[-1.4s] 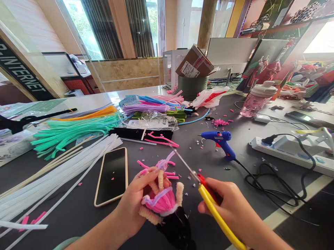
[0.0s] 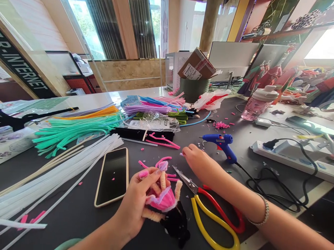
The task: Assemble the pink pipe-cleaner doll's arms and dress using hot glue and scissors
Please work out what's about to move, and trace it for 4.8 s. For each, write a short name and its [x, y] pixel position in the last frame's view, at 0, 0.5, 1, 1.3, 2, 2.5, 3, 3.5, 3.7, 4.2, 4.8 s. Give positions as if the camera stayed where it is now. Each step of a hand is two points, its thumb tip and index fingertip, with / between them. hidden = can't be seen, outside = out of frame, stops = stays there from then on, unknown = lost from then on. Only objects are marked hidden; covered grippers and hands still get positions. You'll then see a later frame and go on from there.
pipe-cleaner doll in pink skirt: [166, 204] [166, 204] [170, 207] [169, 210] [166, 216] [169, 214] [169, 218] [170, 218] [169, 218] [168, 223] [167, 224]
lilac pipe-cleaner piece: [182, 154] [165, 164] [162, 191] [162, 194] [161, 178] [168, 177] [171, 178] [172, 180] [172, 182] [173, 185] [175, 187]
left hand: [165, 171]/[163, 183] [167, 170]/[164, 189] [168, 176]/[166, 192] [169, 178]/[166, 194] [167, 170]/[161, 206] [161, 168]/[162, 199] [161, 172]/[167, 188] [161, 173]/[169, 187] [162, 173]/[170, 186] [166, 175]/[171, 191] [171, 181]/[174, 191]
right hand: [182, 161]/[182, 159] [179, 174]/[176, 177] [174, 176]/[172, 182] [175, 175]/[172, 182] [175, 182]/[166, 190] [178, 183]/[173, 185] [172, 185]/[181, 182] [171, 186]/[180, 179] [170, 186]/[181, 179] [167, 195]/[181, 182] [167, 197]/[180, 182]

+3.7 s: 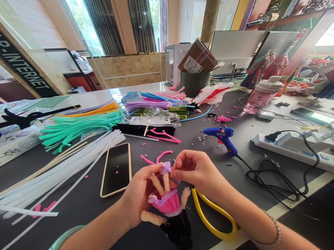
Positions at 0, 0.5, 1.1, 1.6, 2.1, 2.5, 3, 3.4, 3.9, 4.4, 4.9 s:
pipe-cleaner doll in pink skirt: [170, 206] [168, 209] [167, 210] [166, 208] [169, 201] [173, 200] [178, 190] [177, 203] [166, 210] [164, 216] [160, 212]
red and yellow scissors: [205, 207] [205, 207] [205, 207] [205, 207] [206, 194] [205, 190] [219, 192] [252, 182] [240, 176] [230, 180] [225, 178]
lilac pipe-cleaner piece: [170, 170] [170, 172] [171, 175] [172, 172] [176, 171] [179, 171] [184, 164] [192, 179] [190, 189] [190, 201] [184, 195]
left hand: [162, 165]/[170, 177] [166, 167]/[171, 181] [171, 172]/[174, 181] [172, 169]/[171, 181] [174, 172]/[171, 185] [178, 179]/[174, 177] [184, 166]/[171, 171] [184, 173]/[178, 177] [179, 179]/[179, 181] [178, 185]/[179, 193] [175, 175]/[175, 193]
right hand: [170, 176]/[180, 170] [167, 184]/[180, 172] [167, 185]/[179, 173] [167, 181]/[180, 172] [196, 184]/[203, 186] [212, 199]/[211, 194] [225, 203]/[228, 202] [244, 190]/[237, 177] [231, 179]/[242, 163] [230, 177]/[233, 170] [232, 177]/[230, 173]

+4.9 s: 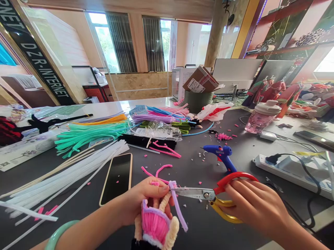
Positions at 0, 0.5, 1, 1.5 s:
pipe-cleaner doll in pink skirt: [155, 224] [156, 218] [159, 211] [163, 207]
red and yellow scissors: [217, 196] [215, 186] [215, 182] [217, 182]
lilac pipe-cleaner piece: [178, 209] [182, 192] [184, 187] [187, 191]
left hand: [171, 188]/[170, 207] [173, 185]/[172, 201] [173, 177]/[173, 196] [171, 188]/[175, 194]
right hand: [225, 196]/[224, 192] [221, 184]/[220, 180] [222, 184]/[220, 174] [221, 183]/[221, 174]

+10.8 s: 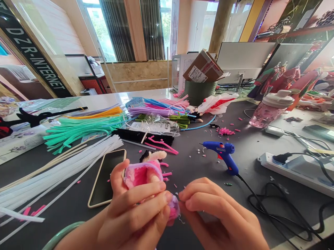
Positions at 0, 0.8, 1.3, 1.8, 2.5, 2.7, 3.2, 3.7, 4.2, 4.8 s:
pipe-cleaner doll in pink skirt: hidden [151, 178] [152, 177] [152, 176] [157, 182] [158, 184] [160, 200] [170, 212] [178, 218] [179, 216]
right hand: [187, 204]/[184, 216] [186, 203]/[188, 220] [186, 204]/[182, 223] [186, 199]/[187, 216] [203, 195]/[197, 207] [209, 191]/[204, 208] [199, 190]/[192, 200] [197, 187]/[190, 198] [191, 184]/[186, 191] [191, 184]/[184, 190]

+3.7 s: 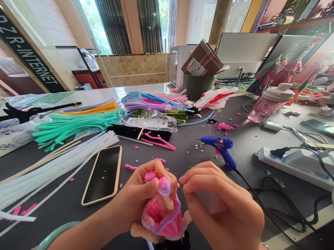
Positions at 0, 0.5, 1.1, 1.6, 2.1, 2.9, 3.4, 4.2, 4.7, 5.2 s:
pipe-cleaner doll in pink skirt: [163, 215] [172, 220] [172, 219] [171, 217] [171, 217] [171, 218] [171, 219] [170, 215] stops
left hand: [163, 182]/[164, 186] [169, 182]/[170, 188] [171, 182]/[172, 186] [171, 180]/[172, 186] [170, 178]/[172, 184] [172, 178]/[172, 187] [174, 179]/[171, 187] [171, 177]/[170, 186] stops
right hand: [192, 186]/[184, 200] [186, 183]/[180, 191] [187, 183]/[178, 190] [192, 183]/[180, 189] [187, 183]/[182, 185] [185, 183]/[179, 187] [184, 181]/[182, 190] [190, 183]/[179, 189] [181, 180]/[181, 190] [183, 179]/[187, 193]

